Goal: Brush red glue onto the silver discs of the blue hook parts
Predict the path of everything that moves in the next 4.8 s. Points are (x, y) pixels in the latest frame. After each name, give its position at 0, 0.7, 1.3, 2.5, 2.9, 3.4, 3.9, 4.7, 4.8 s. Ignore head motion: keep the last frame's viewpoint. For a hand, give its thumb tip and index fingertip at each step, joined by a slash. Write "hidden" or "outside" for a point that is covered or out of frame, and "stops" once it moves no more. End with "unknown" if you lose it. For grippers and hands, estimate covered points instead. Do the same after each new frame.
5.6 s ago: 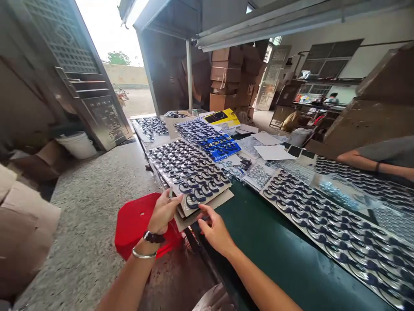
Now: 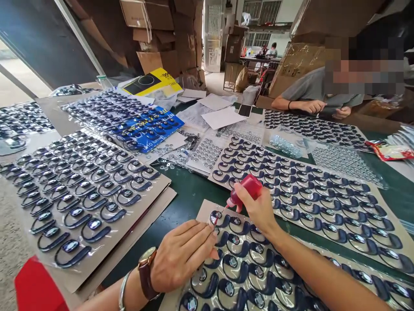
red glue squeeze bottle: (246, 191) (235, 196) (237, 195) (240, 194) (240, 194) (240, 195) (240, 195) (235, 197) (244, 192)
thin metal glue brush: (210, 235) (213, 239) (214, 239) (212, 232) (212, 232) (207, 234) (196, 229) (191, 216) (191, 223)
left hand: (213, 252)/(218, 237) (219, 255)/(223, 240) (218, 253)/(223, 239) (215, 248)/(221, 236) (215, 246)/(220, 236) (210, 241)/(219, 232) (202, 228)/(212, 225) (198, 217)/(206, 217) (198, 227)/(207, 225)
right hand: (237, 186)/(236, 197) (224, 198)/(227, 202) (225, 197)/(229, 202) (229, 195)/(232, 202) (229, 195)/(234, 203) (229, 196)/(238, 205) (229, 196)/(237, 205) (223, 202)/(229, 204) (231, 196)/(233, 201)

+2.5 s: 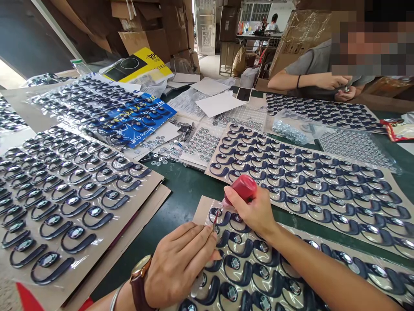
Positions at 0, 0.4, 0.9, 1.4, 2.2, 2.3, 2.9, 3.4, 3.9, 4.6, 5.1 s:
red glue squeeze bottle: (241, 190) (241, 190) (241, 191) (241, 191) (235, 195) (246, 189) (236, 210) (239, 207) (241, 208) (242, 208) (238, 219)
thin metal glue brush: (210, 237) (210, 237) (204, 240) (191, 235) (185, 218) (184, 228) (205, 256) (205, 256) (203, 257) (187, 257) (183, 231)
left hand: (214, 255)/(220, 240) (213, 253)/(219, 241) (208, 248)/(218, 237) (198, 232)/(210, 228) (193, 220)/(202, 219) (193, 233)/(203, 230) (209, 287)/(214, 266) (209, 284)/(213, 266) (206, 283)/(213, 266) (194, 257)/(206, 252) (193, 234)/(200, 236)
right hand: (228, 192)/(232, 199) (229, 192)/(235, 200) (229, 193)/(239, 203) (228, 193)/(237, 203) (222, 202)/(229, 202) (231, 194)/(233, 199) (220, 215)/(224, 211) (224, 212)/(228, 212) (225, 210)/(228, 211) (227, 209)/(230, 218) (220, 226)/(225, 219)

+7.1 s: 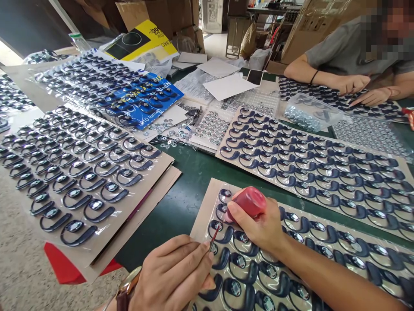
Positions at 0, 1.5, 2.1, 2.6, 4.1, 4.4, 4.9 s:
red glue squeeze bottle: (247, 204) (248, 211) (251, 213) (241, 232) (243, 228) (244, 230) (242, 233)
thin metal glue brush: (208, 252) (190, 248) (178, 251) (198, 287) (199, 281) (198, 283) (176, 279)
left hand: (208, 282)/(216, 262) (195, 251)/(208, 245) (187, 255)/(200, 253) outside/(206, 299) outside/(205, 295) outside/(203, 295) (183, 277)/(196, 275)
right hand: (231, 207)/(233, 206) (229, 216)/(232, 211) (228, 230)/(232, 213) (224, 242)/(225, 229) (226, 233)/(229, 228) (226, 234)/(228, 233) (224, 240)/(226, 234)

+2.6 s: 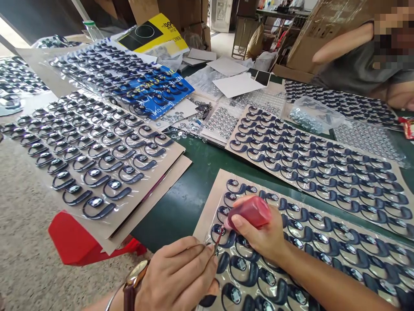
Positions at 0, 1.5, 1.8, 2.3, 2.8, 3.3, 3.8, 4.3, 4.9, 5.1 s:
red glue squeeze bottle: (250, 213) (252, 209) (253, 210) (251, 212) (257, 213) (253, 210) (258, 209) (244, 235) (246, 235) (249, 234)
thin metal glue brush: (213, 253) (213, 249) (212, 251) (195, 244) (189, 233) (189, 233) (199, 271) (201, 284) stops
left hand: (214, 291)/(220, 263) (207, 282)/(219, 260) (205, 276)/(216, 260) (200, 244)/(212, 242) (197, 233)/(207, 235) (196, 232)/(208, 232) (196, 295)/(207, 274) outside/(206, 297) outside/(206, 296) outside/(206, 295)
right hand: (234, 220)/(235, 210) (236, 213)/(239, 209) (236, 213)/(238, 213) (235, 218)/(236, 214) (239, 217)/(241, 211) (236, 213)/(239, 209) (241, 218)/(241, 213) (226, 243)/(228, 232) (229, 240)/(232, 237) (231, 239)/(234, 235)

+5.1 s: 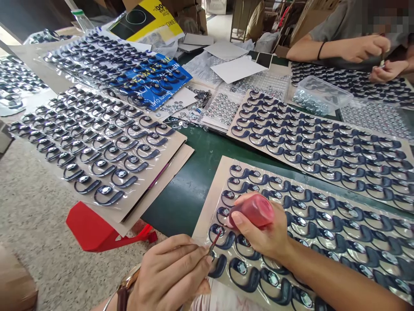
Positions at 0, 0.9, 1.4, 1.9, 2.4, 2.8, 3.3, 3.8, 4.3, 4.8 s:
red glue squeeze bottle: (252, 212) (249, 212) (248, 227) (253, 222) (235, 247) (237, 244) (239, 239) (240, 238) (238, 241) (259, 251)
thin metal glue brush: (208, 255) (194, 255) (187, 227) (183, 290) (191, 298) (192, 295) (191, 293) (187, 294) (167, 294) (162, 286)
left hand: (200, 292)/(213, 265) (195, 259)/(209, 254) (193, 228)/(203, 234) (182, 307)/(194, 291) outside/(197, 310) outside/(197, 308) outside/(195, 307) outside/(195, 303) (176, 289)/(190, 287) (175, 283)/(187, 284)
right hand: (235, 216)/(238, 213) (233, 215)/(234, 217) (227, 236)/(231, 223) (232, 237)/(232, 222) (215, 260)/(219, 250) (216, 253)/(219, 248) (219, 247)/(222, 245) (222, 245)/(224, 240) (219, 252)/(219, 245) unknown

